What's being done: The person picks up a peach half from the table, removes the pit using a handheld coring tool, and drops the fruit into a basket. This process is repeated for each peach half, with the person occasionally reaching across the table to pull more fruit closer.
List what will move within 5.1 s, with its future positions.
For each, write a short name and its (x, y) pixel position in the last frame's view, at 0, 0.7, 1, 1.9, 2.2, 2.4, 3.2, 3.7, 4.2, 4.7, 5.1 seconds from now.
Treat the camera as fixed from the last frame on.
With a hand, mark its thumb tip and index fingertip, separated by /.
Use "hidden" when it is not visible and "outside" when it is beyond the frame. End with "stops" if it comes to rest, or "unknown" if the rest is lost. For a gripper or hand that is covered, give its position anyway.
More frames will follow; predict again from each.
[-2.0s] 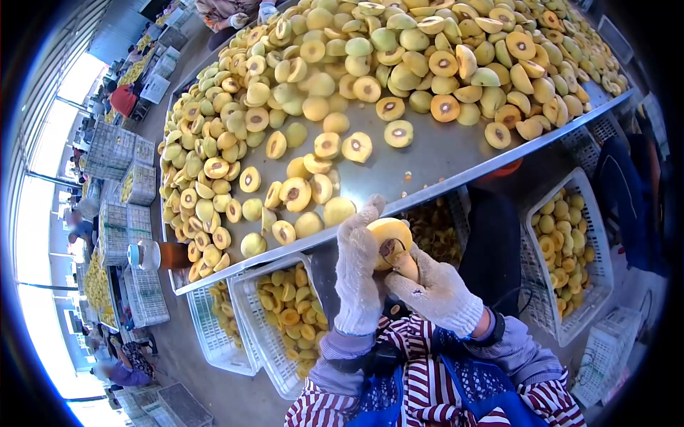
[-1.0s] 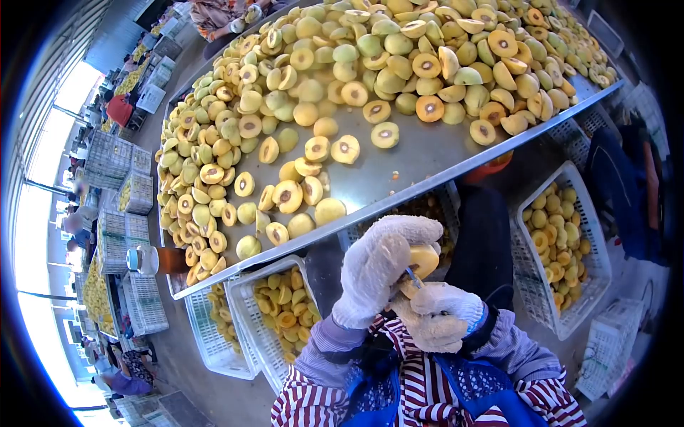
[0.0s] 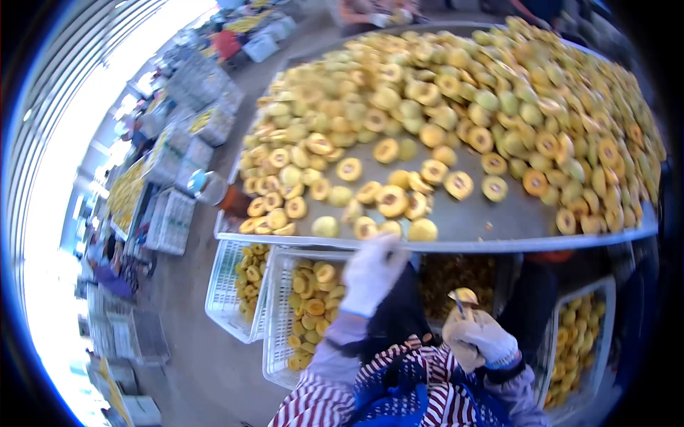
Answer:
coring tool with wooden handle: (462, 311) (462, 303) (467, 304) (482, 305) (472, 307) (474, 307) (488, 318) (493, 323) (495, 324) (498, 335) (500, 333)
peach half: (422, 231) (427, 218) (471, 265) (449, 269) (457, 282) (467, 289) (493, 300) (491, 295) (500, 301) (509, 308) (517, 317)
left hand: (403, 253)/(396, 239) (417, 209)/(426, 197) (479, 278)/(473, 244) (432, 253)/(450, 238) (445, 264)/(462, 246) (465, 278)/(470, 252) (502, 284)/(504, 271) (504, 299)/(505, 273) (512, 299)/(515, 283) (527, 320)/(524, 289) (522, 302)/(527, 291)
right hand: (451, 329)/(451, 339) (449, 318)/(448, 327) (446, 310)/(446, 310) (466, 319)/(471, 322) (455, 323)/(458, 316) (458, 321)/(464, 311) (472, 329)/(465, 336) (477, 331)/(473, 335) (483, 333)/(483, 357) (501, 333)/(497, 350) (499, 340)/(487, 359)

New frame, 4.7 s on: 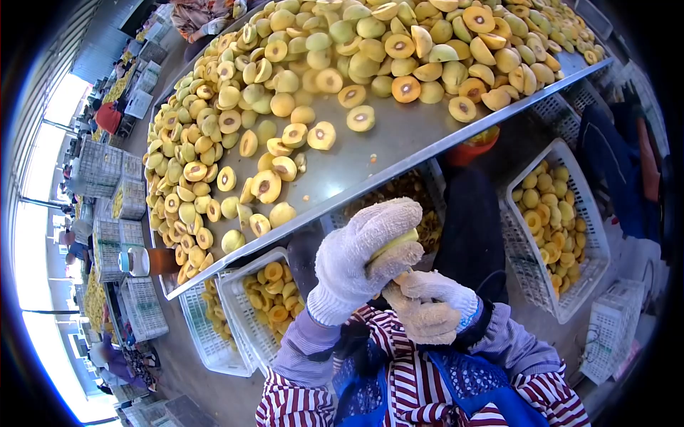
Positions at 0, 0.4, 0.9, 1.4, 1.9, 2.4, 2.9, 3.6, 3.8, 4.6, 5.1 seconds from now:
coring tool with wooden handle: (401, 279) (400, 277) (390, 271) (356, 256) (345, 244) (354, 224) (342, 238) (336, 243) (343, 249) (363, 257) (357, 266)
peach half: (397, 242) (404, 251) (340, 249) hidden hidden hidden hidden hidden hidden hidden hidden
peach half: (248, 190) (248, 190) (248, 190) (248, 190) (248, 190) (248, 190) (250, 187) (302, 223) (317, 232) (346, 227) (325, 250)
peach half: (233, 241) (233, 241) (233, 241) (230, 243) (285, 209) stops
peach half: (266, 186) (266, 186) (266, 186) (266, 186) (314, 157) (330, 155) stops
left hand: (417, 251)/(403, 212) (368, 240)/(407, 213) (302, 220)/(339, 205) (225, 240)/(213, 239) (282, 188)/(284, 177) (268, 135)/(253, 132) (248, 186)/(233, 180) (259, 218)/(297, 191) (277, 228)/(306, 200) (323, 231)/(331, 201) (291, 267)/(305, 213)
right hand: (406, 274)/(406, 298) (404, 284)/(398, 313) (394, 284)/(414, 312) (353, 280)/(360, 292) (339, 266)/(349, 276) (347, 243)/(355, 256) (336, 257)/(346, 262) (319, 266)/(334, 258) (325, 268)/(338, 259) (341, 275)/(345, 277) (339, 287)/(344, 277)

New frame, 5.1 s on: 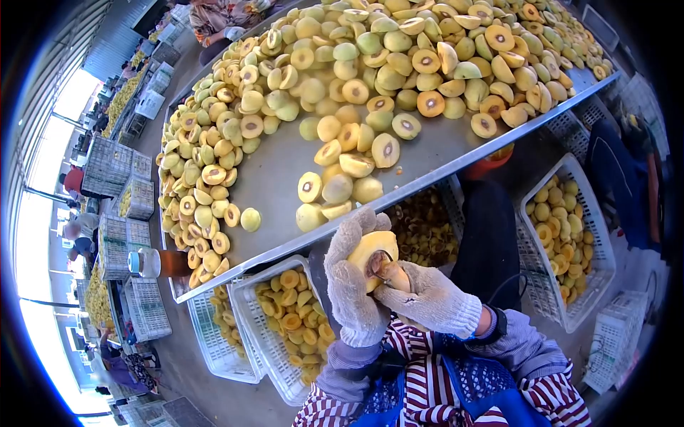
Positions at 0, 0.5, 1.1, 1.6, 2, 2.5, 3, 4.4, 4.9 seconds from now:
coring tool with wooden handle: (393, 274) (405, 286) (429, 264) (400, 259) (391, 258) (380, 255) (392, 261) (403, 269) (412, 273)
peach half: (373, 258) (399, 263) (281, 274) hidden hidden hidden hidden hidden hidden
peach half: (310, 217) (310, 217) (310, 217) (310, 217) (299, 200) (336, 226) (371, 232) (374, 248) (390, 244)
left hand: (344, 275)/(353, 222) (396, 268)/(399, 226) (247, 264)/(261, 245) (265, 270)/(254, 260) (308, 204)/(289, 189) (300, 214)/(331, 195) (347, 237)/(353, 205) (344, 247)/(355, 217) (387, 257)/(371, 214)
right hand: (378, 294)/(379, 286) (399, 301)/(407, 329) (426, 286)/(440, 306) (393, 280)/(397, 281) (379, 275)/(383, 275) (367, 275)/(376, 269) (376, 277)/(382, 260) (388, 286)/(394, 272) (392, 294)/(389, 296)

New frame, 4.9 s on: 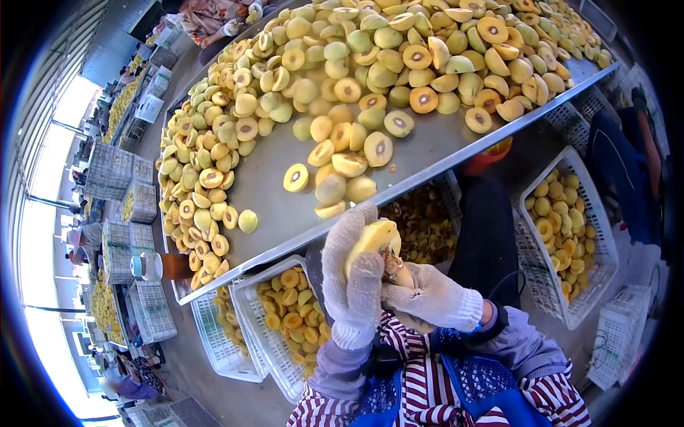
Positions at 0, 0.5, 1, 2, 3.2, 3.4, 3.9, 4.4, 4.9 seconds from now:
coring tool with wooden handle: (400, 274) (423, 278) (424, 278) (409, 261) (402, 269) (416, 260) (417, 268) (415, 272) (426, 263)
peach half: (374, 247) (402, 249) (430, 246) hidden hidden hidden hidden hidden hidden
peach half: (330, 189) (330, 189) (330, 189) (330, 189) (377, 257) (379, 262) (401, 289) (394, 258) (407, 287)
left hand: (367, 261)/(354, 217) (417, 252)/(401, 216) (398, 238)/(427, 212) (297, 255)/(276, 241) (333, 234)/(387, 220) (345, 237)/(384, 215) (393, 236)/(398, 219) (355, 227)/(399, 221) (413, 247)/(415, 222)
right hand: (378, 296)/(378, 298) (404, 292)/(428, 318) (430, 281)/(441, 304) (402, 287)/(414, 303) (386, 291)/(394, 279) (394, 279)/(403, 257) (401, 279)/(407, 251) (399, 292)/(414, 274) (413, 274)/(421, 249)

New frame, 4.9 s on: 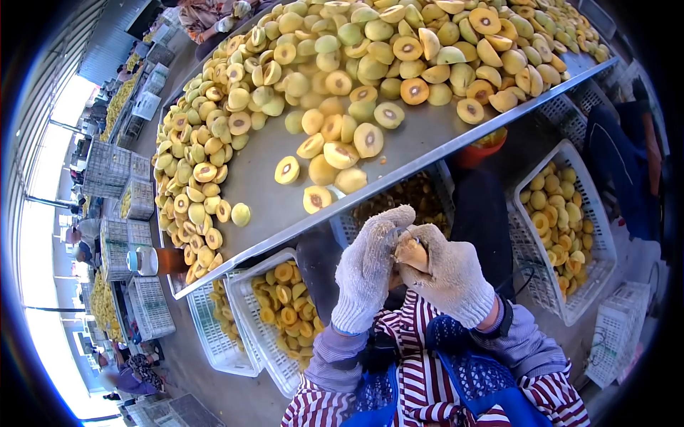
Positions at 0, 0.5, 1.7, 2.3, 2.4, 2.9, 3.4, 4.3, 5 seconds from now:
coring tool with wooden handle: (410, 253) (409, 265) (412, 277) (424, 274) (426, 272) (437, 267) (447, 295) (385, 304) (389, 241)
peach half: (393, 278) (379, 248) (410, 253) (416, 248) (421, 246) (444, 249) (460, 259) hidden hidden
peach half: (317, 200) (317, 200) (317, 200) (317, 200) (317, 200) (317, 200) (317, 200) (317, 200) (327, 181)
left hand: (396, 235)/(400, 211) (330, 211)/(378, 205) (400, 245)/(401, 223) (409, 258)/(396, 224) (413, 252)/(404, 220) (440, 234)/(433, 213) (472, 271)/(472, 227) (367, 301)/(343, 243) (328, 182)/(318, 175)
right hand: (398, 264)/(405, 238) (392, 285)/(406, 267) (398, 297)/(398, 294) (408, 293)/(412, 305) (408, 292)/(413, 304) (419, 287)/(426, 304) (452, 299)/(458, 320) (381, 326)/(397, 343) (387, 259)/(387, 243)

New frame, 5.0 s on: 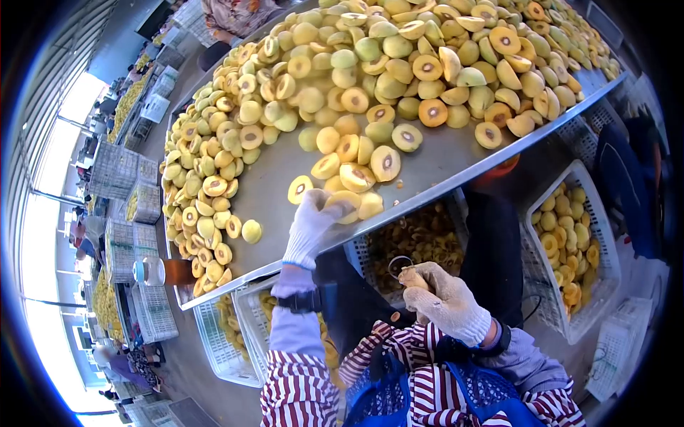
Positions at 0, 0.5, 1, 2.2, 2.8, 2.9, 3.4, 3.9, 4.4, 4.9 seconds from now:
coring tool with wooden handle: (408, 275) (409, 278) (417, 297) (437, 322) (423, 282) (425, 272) (452, 240) (439, 274) (425, 287) (444, 301)
peach half: (343, 206) (381, 255) (405, 282) (398, 283) hidden hidden hidden hidden hidden hidden
peach half: (357, 177) (357, 177) (357, 177) (357, 177) (359, 169) (363, 172) (404, 243) (400, 259) (405, 271) (423, 269)
left hand: (344, 207)/(334, 199) (356, 250)/(374, 217) (379, 293)/(391, 244) (365, 255)/(406, 241) (366, 169)/(338, 157) (361, 170)/(345, 162) (417, 255)/(393, 222) (410, 260)/(392, 234) (381, 279)/(391, 237) (426, 283)/(417, 240)
right hand: (405, 294)/(406, 276) (396, 298)/(408, 283) (403, 319)/(410, 304) (436, 333)/(433, 360) (417, 301)/(424, 315) (417, 290)/(419, 301) (428, 256)/(438, 240) (419, 292)/(422, 281) (412, 305)/(426, 293) (424, 325)/(439, 340)

